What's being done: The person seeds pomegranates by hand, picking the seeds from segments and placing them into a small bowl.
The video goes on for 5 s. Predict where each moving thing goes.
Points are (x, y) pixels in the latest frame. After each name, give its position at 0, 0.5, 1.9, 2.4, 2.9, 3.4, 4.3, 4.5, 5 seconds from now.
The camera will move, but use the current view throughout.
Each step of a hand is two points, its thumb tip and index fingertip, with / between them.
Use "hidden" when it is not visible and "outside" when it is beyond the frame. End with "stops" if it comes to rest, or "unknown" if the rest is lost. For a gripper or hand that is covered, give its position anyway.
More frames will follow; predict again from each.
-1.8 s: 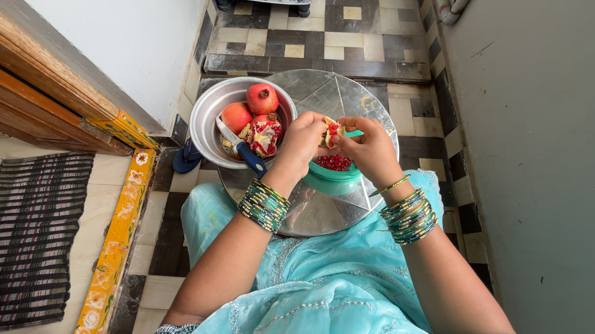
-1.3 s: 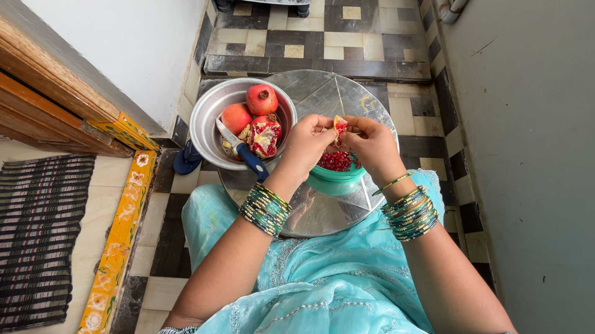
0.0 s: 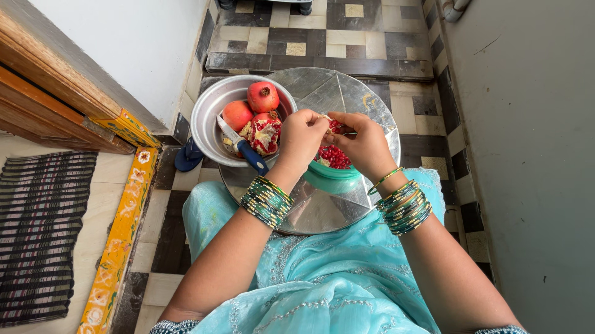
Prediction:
small pomegranate segment with pale rind: (331, 125) (334, 124) (331, 123) (335, 114) (338, 117) (335, 118) (334, 126) stops
left hand: (326, 119)/(329, 125) (329, 121)/(334, 122) (322, 121)/(328, 123) (341, 124)/(339, 120) (337, 125)/(338, 123) (334, 123)/(335, 123) (334, 134)/(335, 134) stops
right hand: (326, 138)/(331, 116) (339, 122)/(336, 116) (335, 129)/(335, 122) (349, 119)/(342, 117) (351, 117)/(343, 119) (350, 115)/(340, 117) (348, 121)/(342, 128) (344, 127)/(340, 129) (342, 125)/(338, 130)

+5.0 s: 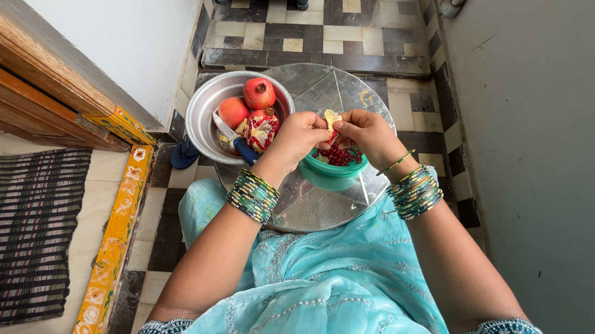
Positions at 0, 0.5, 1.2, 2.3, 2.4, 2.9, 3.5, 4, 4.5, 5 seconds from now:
small pomegranate segment with pale rind: (331, 123) (332, 121) (331, 119) (328, 112) (326, 112) (326, 116) (332, 113) (327, 114) (244, 83) (231, 118)
left hand: (330, 132)/(330, 131) (329, 131)/(328, 128) (328, 126)/(328, 122) (326, 120)/(327, 119) (328, 114)/(325, 119) (324, 116)/(327, 115) (330, 119)/(329, 118) (326, 115)/(325, 115) (241, 87)/(244, 81) (225, 107)/(227, 100)
right hand: (338, 122)/(334, 128) (336, 126)/(336, 118) (339, 123)/(332, 115) (333, 126)/(328, 117) (329, 129)/(327, 119) (345, 117)/(332, 115) (336, 120)/(330, 111) (348, 116)/(338, 112) (341, 140)/(342, 137) (284, 132)/(253, 111)

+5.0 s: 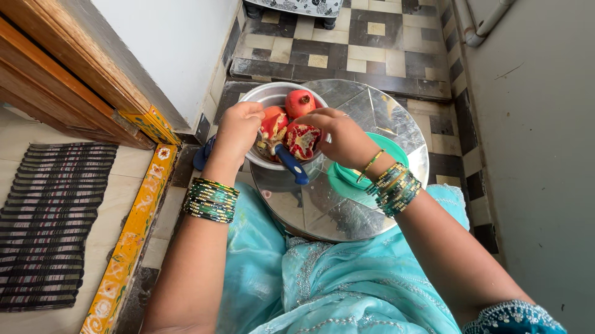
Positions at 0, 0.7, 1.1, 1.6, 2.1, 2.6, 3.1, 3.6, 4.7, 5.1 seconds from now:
large pomegranate chunk: (302, 138) (346, 129) (376, 147) (385, 148) (389, 144) (394, 138) (390, 134) (388, 143) (394, 142) (394, 141)
left hand: (263, 114)/(264, 108) (332, 121)/(333, 107) (368, 147)/(373, 128) (373, 148)/(380, 131) (365, 148)/(371, 130) (358, 147)/(365, 123) (370, 148)/(362, 126) (365, 148)/(365, 131) (364, 136)/(366, 123) (342, 122)/(350, 114)
right hand: (323, 144)/(296, 122) (354, 125)/(348, 113) (378, 142)/(369, 125) (395, 142)/(383, 129) (400, 140)/(392, 126) (405, 136)/(399, 117) (396, 138)/(393, 117) (381, 148)/(380, 133) (379, 150)/(385, 130) (390, 131)/(391, 127)

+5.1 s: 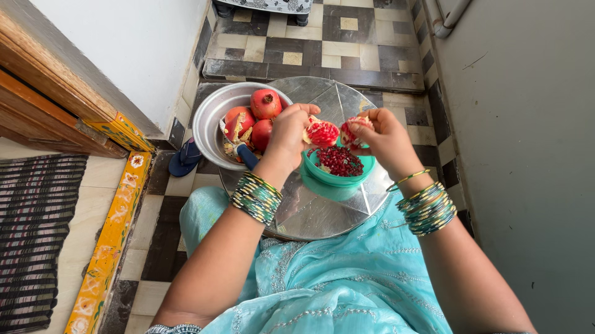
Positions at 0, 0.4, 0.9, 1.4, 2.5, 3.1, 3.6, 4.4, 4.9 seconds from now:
large pomegranate chunk: (356, 132) (336, 122) (351, 135) (345, 128) (315, 104) (232, 90) (309, 94) (312, 118) (268, 139)
seed-filled pomegranate wedge: (322, 133) (315, 158) (317, 162) (319, 167) (295, 151) (241, 131) (325, 130) (348, 131) (338, 135)
small pale pith scrap: (324, 168) (324, 168) hidden hidden (323, 165) (269, 135) hidden hidden hidden
left hand: (309, 117)/(317, 109) (334, 118)/(344, 123) (351, 148)/(352, 122) (347, 142)/(344, 119) (320, 113)/(318, 99) (235, 90)/(237, 88) (311, 95)/(306, 95) (317, 96)/(315, 110) (284, 136)/(261, 124)
right hand: (354, 123)/(356, 118) (346, 118)/(335, 116) (371, 154)/(368, 143) (352, 168)/(360, 159) (332, 162)/(323, 161) (291, 137)/(280, 120) (325, 132)/(324, 124) (356, 125)/(354, 122) (347, 128)/(344, 128)

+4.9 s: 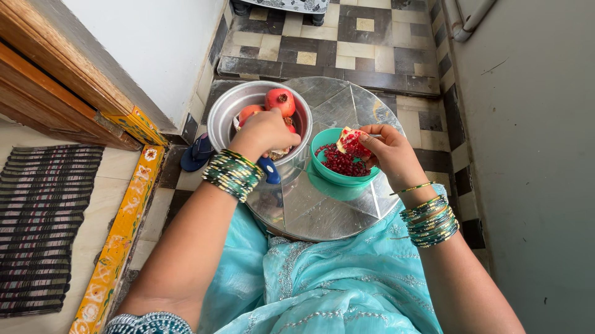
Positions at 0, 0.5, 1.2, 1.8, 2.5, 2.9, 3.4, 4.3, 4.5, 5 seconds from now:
seed-filled pomegranate wedge: (352, 141) (349, 145) (352, 141) (343, 141) (343, 144) (343, 145) (342, 145) (345, 129) (345, 126) (350, 131)
left hand: (297, 139)/(275, 126) (339, 132)/(342, 134) (350, 141)/(347, 140) (339, 140)/(338, 140) (340, 141)/(344, 140) (338, 141)/(344, 138) (337, 142)/(344, 138) (351, 131)/(345, 126) (351, 130)/(344, 122) (345, 133)/(344, 123)
right hand: (362, 135)/(358, 134) (360, 136)/(353, 135) (355, 138)/(356, 127) (351, 142)/(348, 126) (358, 139)/(345, 133) (356, 133)/(346, 131) (357, 134)/(349, 136) (364, 123)/(354, 125) stops

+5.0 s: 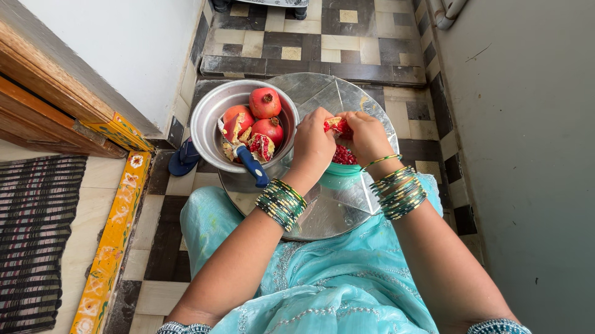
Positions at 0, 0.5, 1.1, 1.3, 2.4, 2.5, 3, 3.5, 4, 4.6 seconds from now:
right hand: (350, 115)/(338, 117) (351, 119)/(341, 113) (347, 121)/(332, 119) (349, 119)/(335, 118) (350, 121)/(336, 117) (353, 121)/(338, 117) (349, 116)/(341, 117) (345, 127)/(341, 118) stops

